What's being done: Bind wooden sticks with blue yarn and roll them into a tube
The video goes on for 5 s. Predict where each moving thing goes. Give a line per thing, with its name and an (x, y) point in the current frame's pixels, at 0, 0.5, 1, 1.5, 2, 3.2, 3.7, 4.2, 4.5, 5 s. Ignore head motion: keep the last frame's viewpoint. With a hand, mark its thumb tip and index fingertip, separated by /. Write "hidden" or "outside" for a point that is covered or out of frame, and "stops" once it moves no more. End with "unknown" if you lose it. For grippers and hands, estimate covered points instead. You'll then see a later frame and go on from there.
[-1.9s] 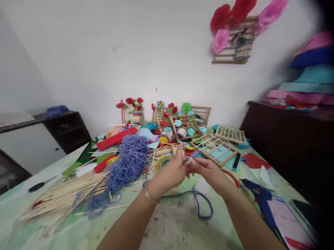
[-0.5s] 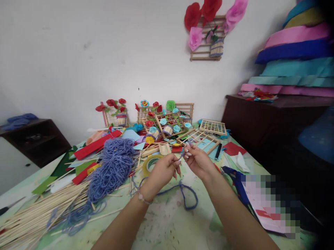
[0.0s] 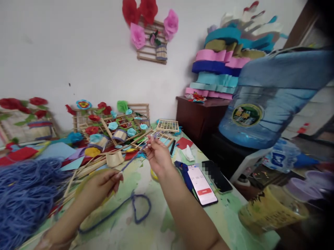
curved panel of wooden sticks: (115, 159) (115, 159) (115, 159) (127, 156) (132, 165) (135, 166) (131, 170) (131, 170) (123, 165) (123, 161)
left hand: (124, 173)/(122, 182) (103, 160)/(98, 162) (109, 158)/(108, 160) (123, 163)/(129, 154) (123, 174)/(131, 170) (140, 159)/(137, 163) (136, 157)/(134, 163) (138, 157)/(136, 162) (129, 151)/(128, 155) (126, 147)/(127, 152)
right hand: (148, 135)/(149, 136) (167, 127)/(166, 127) (164, 126)/(164, 127) (144, 137)/(143, 135) (132, 146)/(133, 149) (134, 147)/(135, 148) (133, 147)/(134, 149) (130, 149)/(130, 151) (131, 149)/(129, 150) (127, 156)/(126, 152)

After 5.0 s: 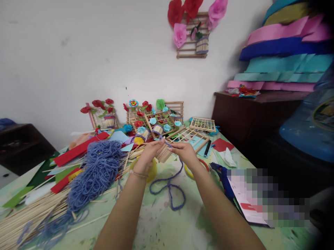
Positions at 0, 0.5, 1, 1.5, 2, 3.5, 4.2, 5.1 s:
curved panel of wooden sticks: (164, 153) (160, 153) (154, 151) (158, 153) (162, 157) (174, 156) (166, 155) (168, 160)
left hand: (169, 141)/(168, 145) (162, 141)/(161, 143) (153, 138)/(153, 140) (153, 138)/(154, 138) (159, 143)/(160, 139) (165, 142)/(161, 142) (166, 141)/(164, 143) (169, 140)/(167, 148)
right hand: (168, 149)/(166, 145) (169, 147)/(172, 143) (169, 147)/(172, 151) (171, 145)/(174, 148) (173, 146)/(171, 145) (184, 141)/(186, 143) (180, 137)/(173, 139) (172, 150)/(172, 152)

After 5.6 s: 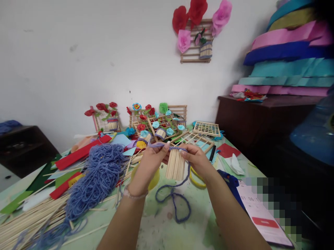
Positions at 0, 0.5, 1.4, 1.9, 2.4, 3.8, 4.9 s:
curved panel of wooden sticks: (176, 164) (186, 164) (179, 161) (172, 158) (169, 157) (162, 161) (177, 164)
left hand: (174, 143)/(172, 151) (181, 146)/(178, 153) (177, 143)/(178, 155) (174, 144)/(173, 151) (170, 142)/(169, 147) unknown
right hand: (181, 153)/(178, 154) (184, 145)/(185, 152) (180, 144)/(183, 152) (177, 148)/(176, 150) (175, 148)/(179, 148) (177, 149)/(176, 146) (190, 153)/(189, 155)

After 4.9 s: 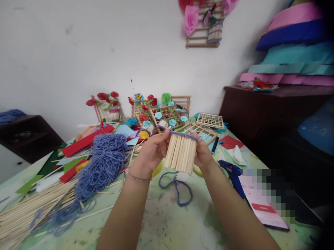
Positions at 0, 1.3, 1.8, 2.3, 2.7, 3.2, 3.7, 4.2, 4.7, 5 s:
blue yarn strand: (175, 180) (174, 181) (178, 203) (172, 183) (171, 182) (170, 180) (172, 175) stops
curved panel of wooden sticks: (181, 153) (155, 166) (175, 183) (193, 214) (182, 205) (175, 200) (173, 196) (172, 192) stops
blue hot glue gun: (232, 171) (232, 171) (232, 171) (232, 171) (232, 171) (228, 173) (231, 174) (214, 205) (213, 208) (217, 190)
right hand: (196, 142)/(193, 144) (179, 151)/(181, 151) (229, 189)/(227, 190) (205, 219)/(204, 205) (206, 199)/(206, 201) (223, 179)/(228, 178) (218, 179)/(218, 183) (206, 212)/(209, 215) (205, 216)/(208, 219) (216, 192)/(207, 200)

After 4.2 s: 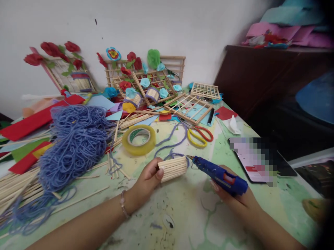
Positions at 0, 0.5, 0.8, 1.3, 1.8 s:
blue hot glue gun: (222, 176) (221, 178) (224, 161) (226, 155) (228, 155)
right hand: (213, 183)/(215, 185) (211, 187)/(214, 188) (224, 162)/(211, 170) (221, 168)/(214, 167) (221, 159)/(224, 167)

